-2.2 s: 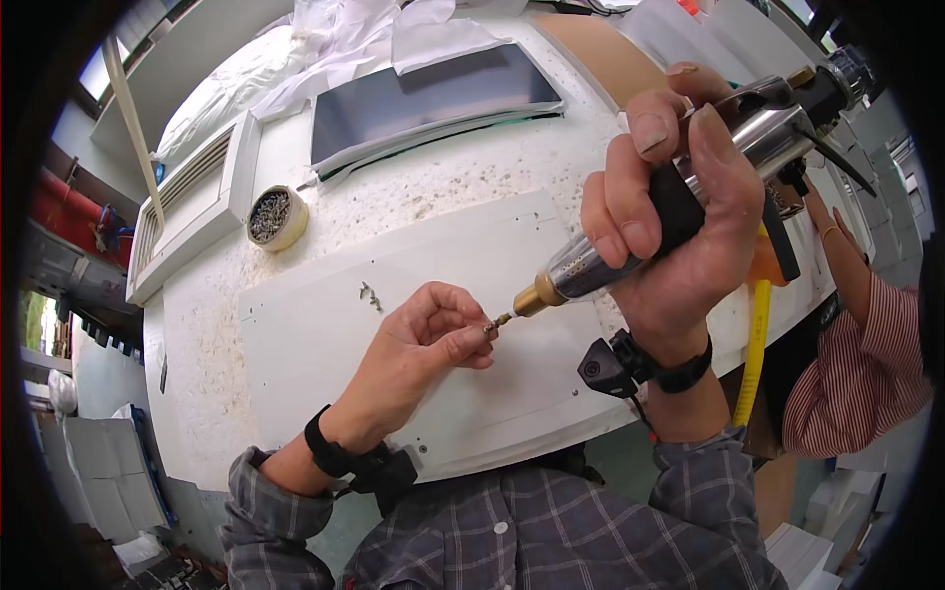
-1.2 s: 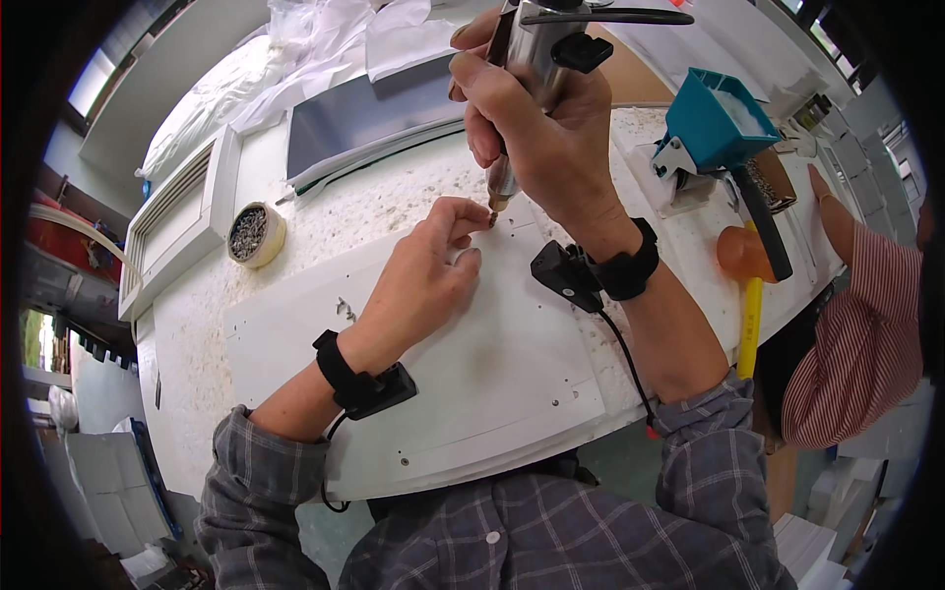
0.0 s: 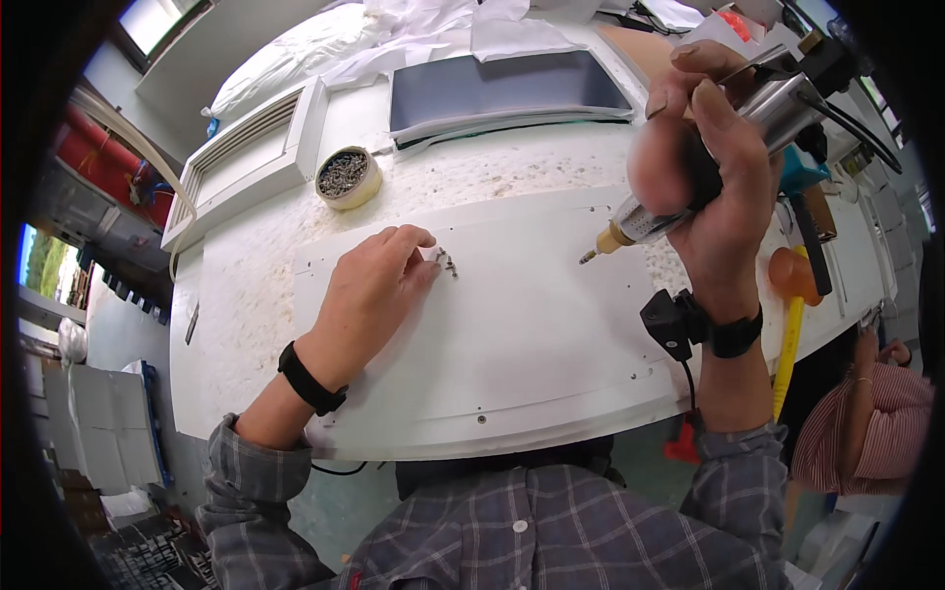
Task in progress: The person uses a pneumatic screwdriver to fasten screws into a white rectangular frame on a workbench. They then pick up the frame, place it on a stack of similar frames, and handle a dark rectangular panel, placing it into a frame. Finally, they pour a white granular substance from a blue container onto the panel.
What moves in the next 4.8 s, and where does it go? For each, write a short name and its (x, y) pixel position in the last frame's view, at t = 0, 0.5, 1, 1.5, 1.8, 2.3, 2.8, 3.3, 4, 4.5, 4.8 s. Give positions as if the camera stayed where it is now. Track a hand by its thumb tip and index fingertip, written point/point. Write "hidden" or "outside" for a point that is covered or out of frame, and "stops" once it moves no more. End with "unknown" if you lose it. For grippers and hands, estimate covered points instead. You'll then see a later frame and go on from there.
pneumatic screwdriver: (709, 159) (684, 205) (420, 389) (309, 419) (280, 427) (179, 425) (207, 401) (220, 397) (647, 201) (678, 203) (692, 209)
small metal screw: (439, 251) (395, 336) (357, 421) (370, 424) (371, 420) (327, 424) (304, 439) (328, 425) (359, 407) stops
left hand: (427, 268)/(428, 247) (413, 264)/(404, 257) (347, 434)/(330, 420) (347, 445)/(330, 430) (343, 442)/(327, 429) (333, 426)/(320, 410) (340, 436)/(319, 406) (352, 443)/(332, 410) (378, 341)/(376, 319) (458, 234)/(459, 227) (460, 225)/(468, 212)
right hand: (724, 100)/(667, 52) (735, 128)/(657, 56) (472, 262)/(318, 214) (271, 339)/(201, 305) (239, 356)/(181, 329) (148, 426)/(140, 386) (189, 417)/(181, 396) (207, 429)/(213, 427) (631, 97)/(575, 57) (661, 131)/(615, 99) (675, 141)/(628, 107)

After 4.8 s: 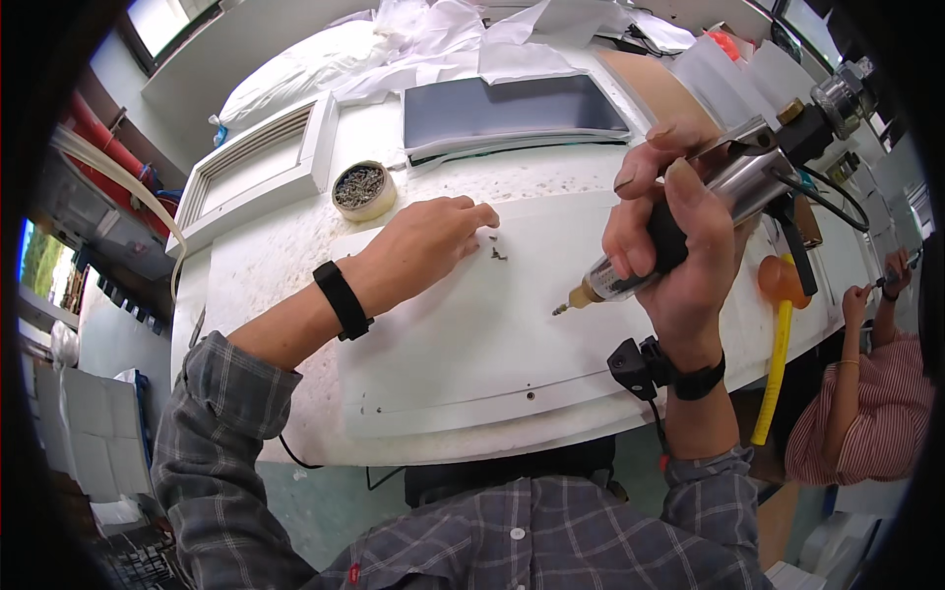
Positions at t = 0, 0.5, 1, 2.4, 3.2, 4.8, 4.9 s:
pneumatic screwdriver: (691, 218) (677, 214) (433, 122) (312, 132) (308, 146) (654, 177) (659, 193)
small metal screw: (493, 237) (432, 260) (366, 285) (371, 243) (352, 250) (360, 252) (360, 252)
left hand: (475, 238)/(481, 227) (469, 238)/(462, 231) (344, 285)/(341, 277) (351, 264)/(360, 241) (347, 295)/(354, 255) (474, 253)/(476, 243) (451, 261)/(448, 250)
right hand: (679, 163)/(639, 135) (690, 146)/(647, 106) (409, 15)/(370, 16) (269, 134)/(272, 131) (267, 147)/(278, 155) (666, 123)/(631, 103) (701, 135)/(650, 97)

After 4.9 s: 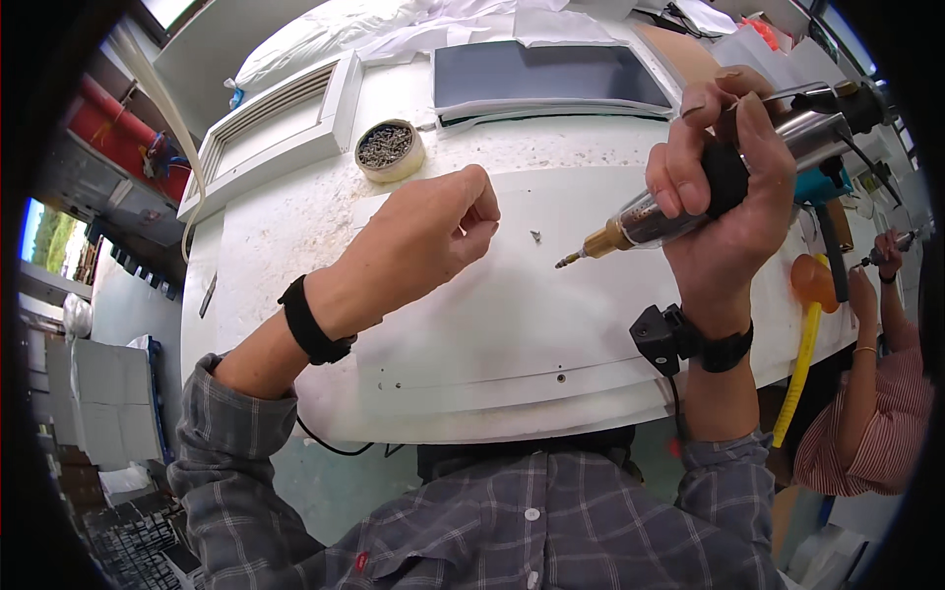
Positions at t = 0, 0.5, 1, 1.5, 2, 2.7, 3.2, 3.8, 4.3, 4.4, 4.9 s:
pneumatic screwdriver: (721, 174) (573, 209) (492, 248) (442, 270) (350, 293) (284, 297) (256, 310) (720, 161) (705, 165) (699, 163) (510, 146)
small metal screw: hidden (438, 337) (441, 339) (437, 341) (427, 342) (374, 373) stops
left hand: (483, 229)/(479, 217) (415, 350)/(404, 331) (404, 362)/(393, 341) (391, 368)/(385, 352) (385, 368)/(374, 350) (360, 368)/(359, 344) (352, 374)/(356, 334) (526, 241)/(539, 226) (514, 226)/(505, 220) (485, 232)/(478, 221) (381, 307)/(376, 293)
right hand: (767, 119)/(716, 72) (623, 93)/(528, 61) (524, 124)/(436, 112) (478, 148)/(373, 132) (308, 208)/(283, 192) (241, 334)/(250, 320) (225, 381)/(246, 358) (713, 78)/(656, 55) (701, 89)/(665, 70) (709, 84)/(661, 59) (535, 30)/(463, 31)

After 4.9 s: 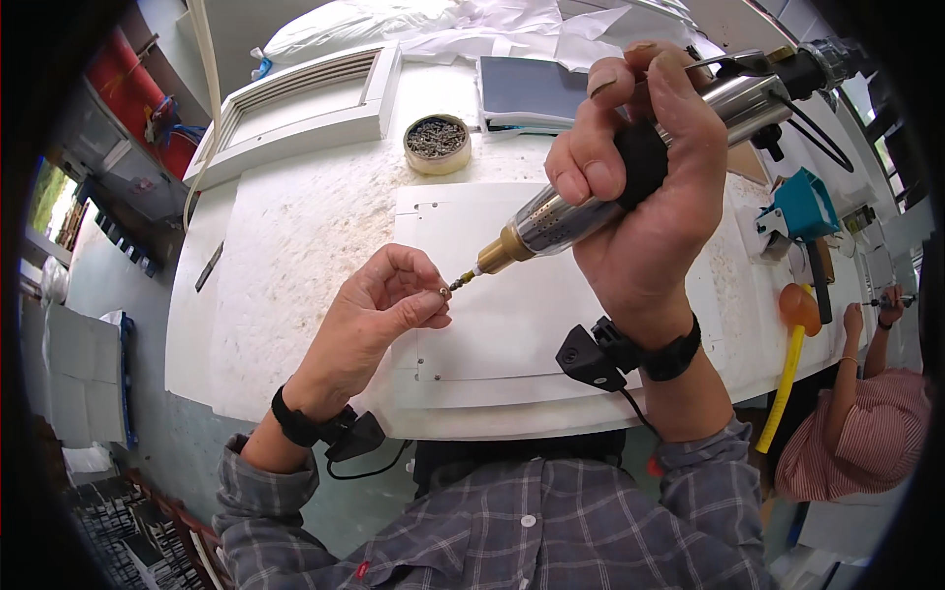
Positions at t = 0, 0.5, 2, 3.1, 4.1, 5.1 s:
pneumatic screwdriver: (642, 159) (612, 159) (408, 153) (693, 141) (711, 153) (497, 78)
small metal screw: (444, 292) (443, 293) (416, 283) hidden hidden (419, 286)
small metal screw: (576, 245) (576, 245) (576, 245) (576, 245) (500, 267) (427, 234)
left hand: (436, 293)/(429, 278) (432, 298)/(428, 282) (404, 295)/(411, 276) (515, 265)/(514, 240) (498, 268)/(486, 260) (418, 239)/(414, 223)
right hand: (686, 81)/(626, 58) (649, 76)/(590, 56) (329, 159)/(332, 162) (686, 81)/(651, 61) (746, 87)/(702, 60) (468, 2)/(448, 13)

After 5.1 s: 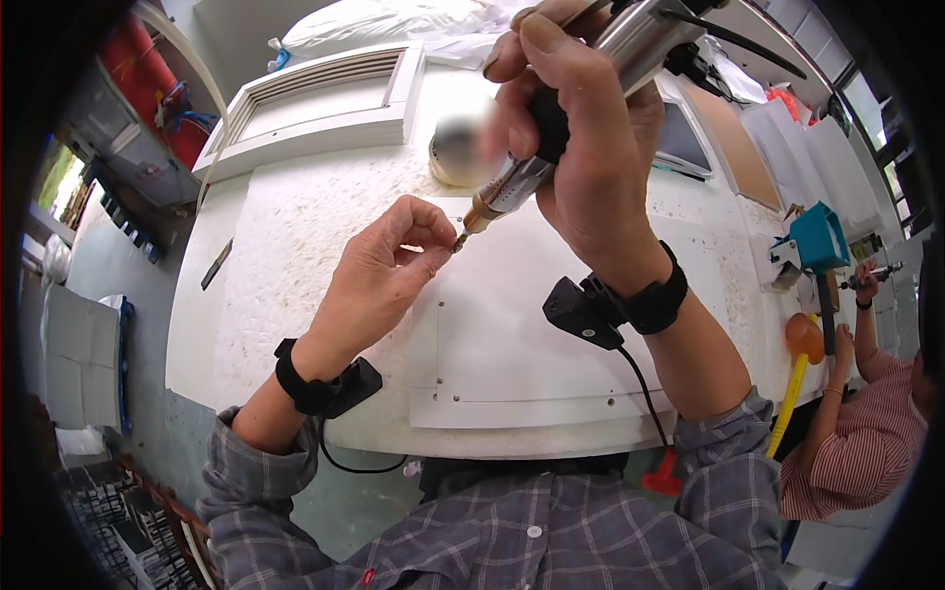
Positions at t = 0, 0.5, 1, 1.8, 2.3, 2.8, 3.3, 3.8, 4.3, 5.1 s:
pneumatic screwdriver: (569, 106) (475, 84) (449, 90) (553, 103) (662, 227) (717, 279) (709, 271) (708, 272) (744, 305) (790, 348)
small metal screw: (455, 248) (449, 229) (445, 227) hidden hidden (436, 217) stops
small metal screw: hidden hidden hidden hidden hidden hidden hidden hidden (515, 349) (557, 384)
left hand: (448, 255)/(444, 238) (425, 230)/(439, 218) (414, 223)/(431, 208) (452, 233)/(470, 208) (528, 300)/(519, 278) (489, 182)/(482, 165) (470, 145)/(461, 141) (468, 130)/(469, 129) (542, 366)/(549, 356) (578, 403)/(577, 381)
right hand: (549, 17)/(520, 24) (409, 68)/(406, 79) (390, 87)/(403, 105) outside/(504, 10) (746, 162)/(664, 121) (779, 223)/(720, 175) (756, 218)/(717, 190) (751, 222)/(714, 198) (800, 256)/(753, 217) (849, 302)/(816, 258)

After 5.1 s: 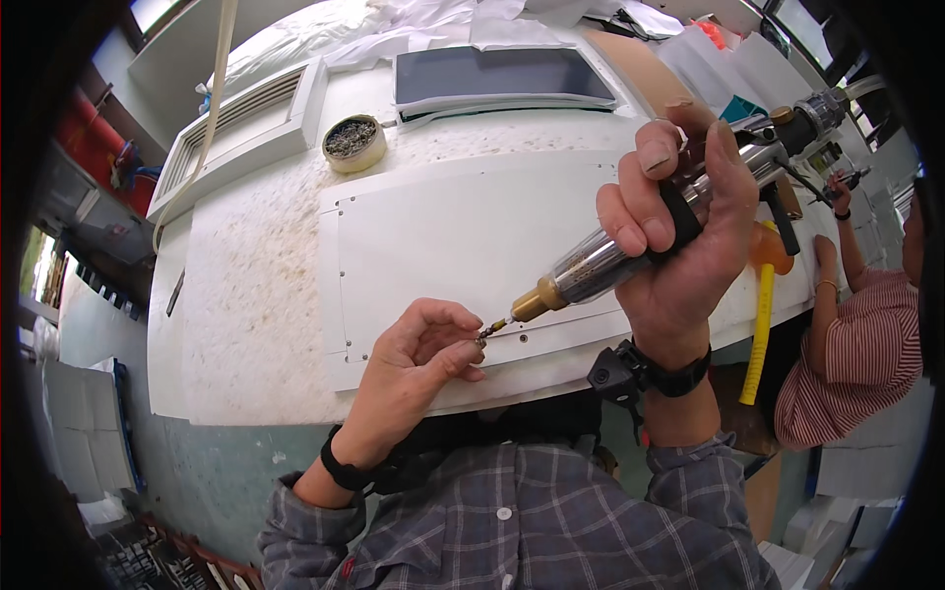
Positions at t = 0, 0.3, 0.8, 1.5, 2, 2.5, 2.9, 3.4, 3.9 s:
pneumatic screwdriver: (676, 215) (673, 219) (682, 222) (656, 224) (640, 220) (631, 184) (684, 125) (664, 124) (667, 136)
small metal screw: (481, 339) (483, 338) (500, 331) (520, 325) (524, 327) (491, 323) stops
left hand: (472, 342)/(472, 323) (476, 345)/(471, 325) (490, 338)/(489, 317) (503, 338)/(511, 312) (492, 372)/(511, 324) (461, 363)/(479, 318) (356, 205)/(362, 179) (348, 145)/(348, 142) (351, 139)/(347, 138)
right hand: (738, 137)/(663, 100) (737, 140)/(659, 101) (738, 140)/(665, 107) (586, 205)/(564, 189) (521, 241)/(562, 233) (583, 132)/(558, 154) (680, 63)/(655, 81) (623, 84)/(615, 99) (657, 90)/(636, 92)

